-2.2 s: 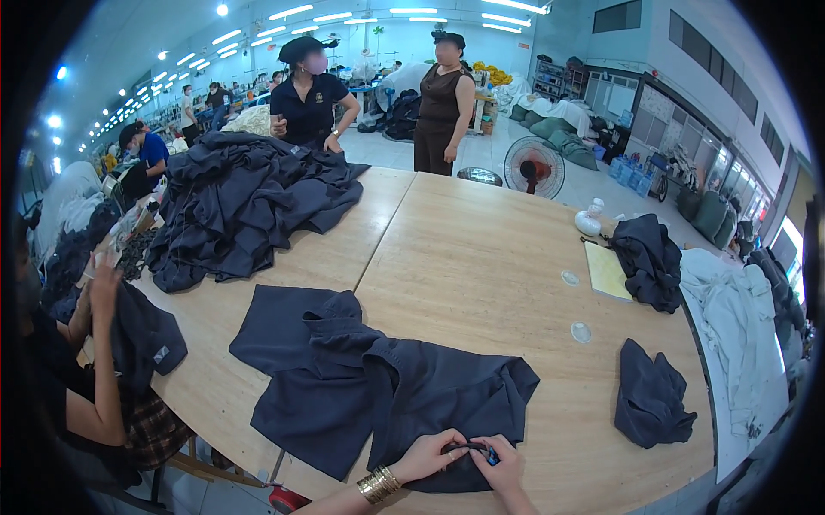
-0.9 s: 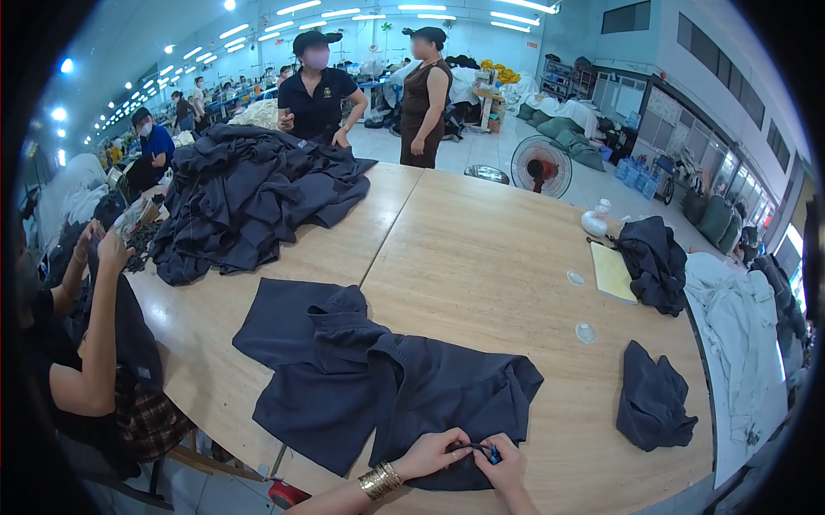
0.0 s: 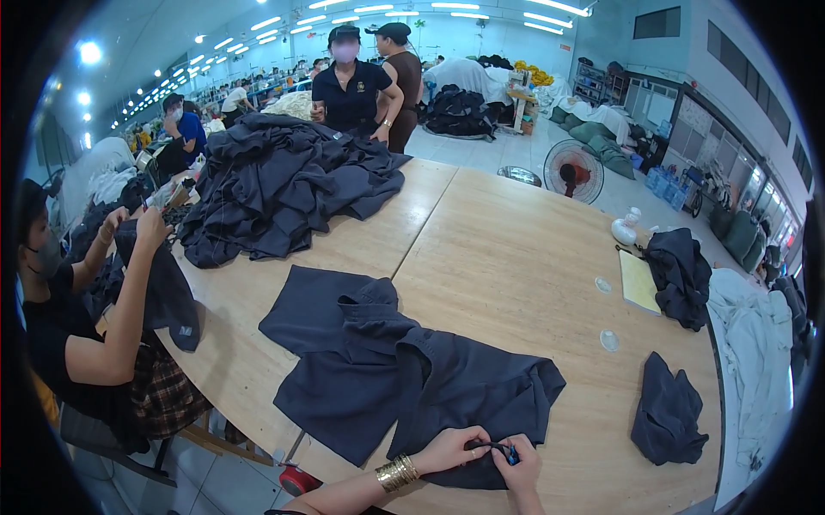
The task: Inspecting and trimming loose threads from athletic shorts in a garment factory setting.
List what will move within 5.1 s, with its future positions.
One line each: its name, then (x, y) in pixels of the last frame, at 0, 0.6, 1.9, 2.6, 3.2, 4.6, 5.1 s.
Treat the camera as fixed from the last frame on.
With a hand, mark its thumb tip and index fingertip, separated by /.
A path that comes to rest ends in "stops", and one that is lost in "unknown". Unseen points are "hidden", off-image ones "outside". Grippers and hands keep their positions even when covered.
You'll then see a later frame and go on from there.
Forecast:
dark navy athletic shorts: (474, 397) (473, 398) (471, 418) (463, 444) (466, 423) (474, 419) (472, 408)
blue-handled thread snips: (509, 453) (510, 453) (570, 484) (604, 451) (556, 465) (565, 449) (542, 411)
left hand: (488, 449)/(485, 444) (489, 450)/(486, 444) (496, 493)/(491, 478) (485, 409)/(470, 393) (421, 448)/(423, 434) (466, 438)/(473, 427) (485, 441)/(489, 445)
right hand: (494, 451)/(502, 446) (495, 451)/(503, 448) (536, 489)/(549, 481) (567, 457)/(579, 447) (528, 469)/(534, 458) (543, 443)/(538, 456) (519, 415)/(531, 401)

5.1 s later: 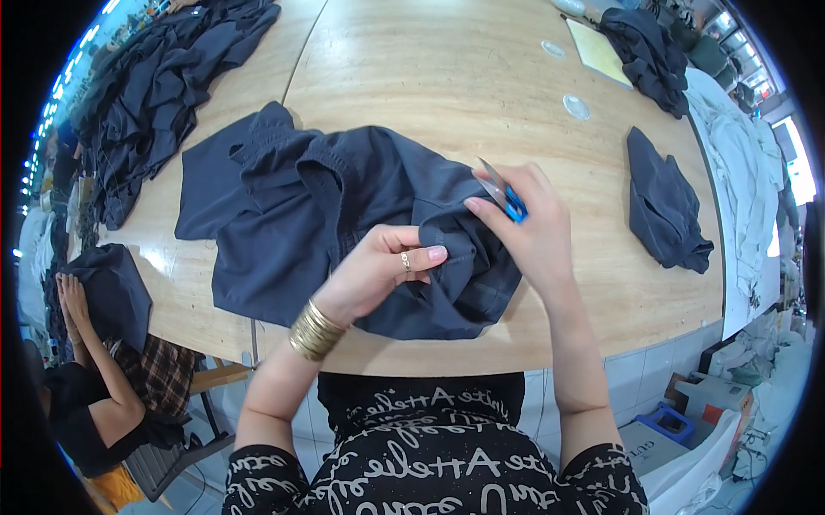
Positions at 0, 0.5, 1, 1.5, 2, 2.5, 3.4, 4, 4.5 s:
dark navy athletic shorts: (406, 212) (407, 204) (414, 203) (420, 204) (420, 204) (419, 203) (421, 204) (421, 219) (451, 231)
blue-handled thread snips: (507, 197) (524, 266) (524, 273) (508, 274) (509, 274) (503, 269) (534, 206) (548, 174) (558, 180)
left hand: (439, 256)/(448, 259) (455, 242)/(463, 236) (467, 246)/(452, 228) (473, 252)/(443, 236) (471, 249)/(442, 243) (474, 251)/(440, 246) (462, 254)/(431, 252) (501, 211)/(491, 191) (498, 236)/(477, 205)
right hand: (476, 208)/(487, 185) (484, 249)/(489, 240) (496, 271)/(514, 242) (486, 274)/(505, 261) (486, 274)/(505, 261) (485, 269)/(495, 263) (535, 252)/(531, 251) (520, 183)/(525, 175) (526, 186)/(534, 196)

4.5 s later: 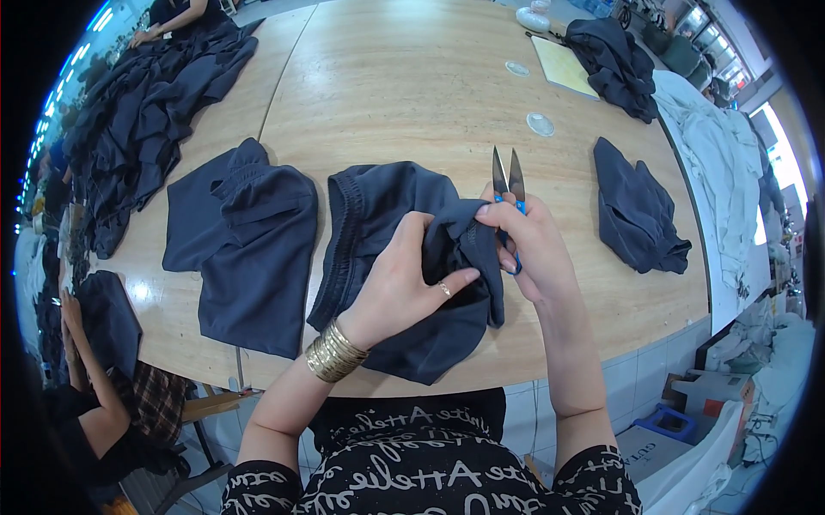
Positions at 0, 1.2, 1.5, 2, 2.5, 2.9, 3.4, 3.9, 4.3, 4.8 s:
dark navy athletic shorts: (410, 257) (396, 282) (400, 278) (405, 280) (400, 272) (394, 276) (400, 276) stops
blue-handled thread snips: (509, 200) (463, 289) (477, 329) (441, 368) (506, 296) (486, 278) (493, 272) (520, 248) (522, 280) (471, 293)
left hand: (458, 259)/(436, 230) (401, 251)/(422, 256) (393, 258)/(410, 267) (404, 257)/(430, 266) (424, 284)/(441, 279) (406, 271)/(429, 289) (425, 299)/(432, 318) (412, 330)/(403, 326) (415, 300)/(418, 310) (418, 294)/(407, 278)
right hand: (477, 208)/(487, 217) (425, 305)/(421, 271) (446, 319)/(446, 304) (446, 354)/(427, 326) (467, 292)/(473, 263) (448, 290)/(449, 269) (463, 297)/(465, 291) (488, 269)/(494, 275) (491, 283)/(499, 282) (450, 303)/(460, 290)

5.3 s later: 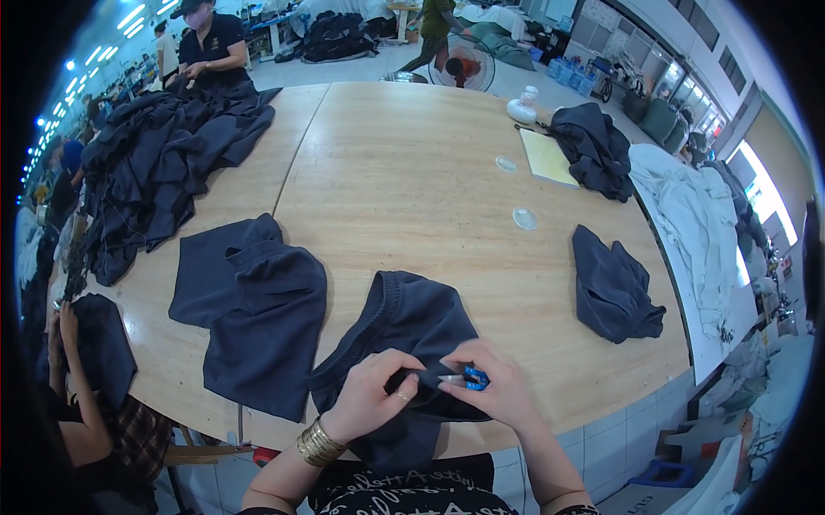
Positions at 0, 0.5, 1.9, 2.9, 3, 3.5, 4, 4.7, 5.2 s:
blue-handled thread snips: (467, 377) (463, 378) (476, 378) (476, 377) (476, 377) (470, 383) (506, 376) (469, 394) (497, 368)
left hand: (417, 380)/(417, 371) (416, 382)/(415, 372) (419, 383)/(412, 374) (432, 392)/(431, 382) (431, 392)/(431, 382) (422, 392)/(422, 380) (426, 389)/(428, 377) (427, 391)/(428, 379) (436, 384)/(435, 375)
right hand: (448, 381)/(455, 358) (444, 385)/(450, 370) (451, 390)/(458, 377) (446, 391)/(456, 383) (445, 390)/(454, 382) (441, 390)/(444, 385) (482, 369)/(473, 354) (463, 392)/(448, 368) (473, 387)/(490, 351)

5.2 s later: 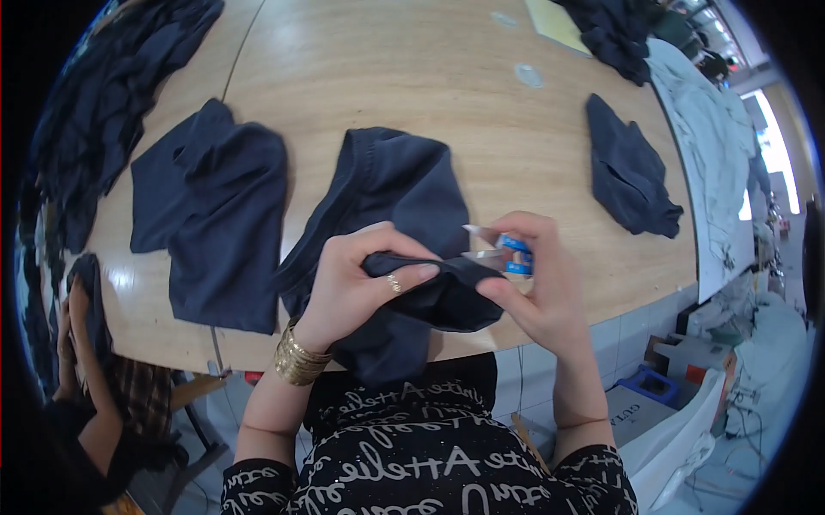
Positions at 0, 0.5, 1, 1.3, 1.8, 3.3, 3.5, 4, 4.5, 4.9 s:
blue-handled thread snips: (505, 251) (473, 270) (471, 276) (474, 279) (476, 277) (474, 276) (474, 278) (473, 277) (473, 276) (482, 277)
left hand: (425, 273)/(423, 260) (428, 280)/(425, 263) (428, 285)/(427, 267) (429, 288)/(430, 271) (432, 289)/(433, 271) (439, 290)/(437, 273) (428, 291)/(432, 279) (431, 288)/(440, 273) stops
right hand: (474, 278)/(496, 228) (458, 286)/(481, 258) (456, 291)/(476, 261) (457, 292)/(478, 268) (460, 290)/(483, 270) (461, 288)/(480, 271) (461, 288)/(482, 271) (458, 289)/(480, 271) (458, 286)/(480, 269) (465, 287)/(488, 268)

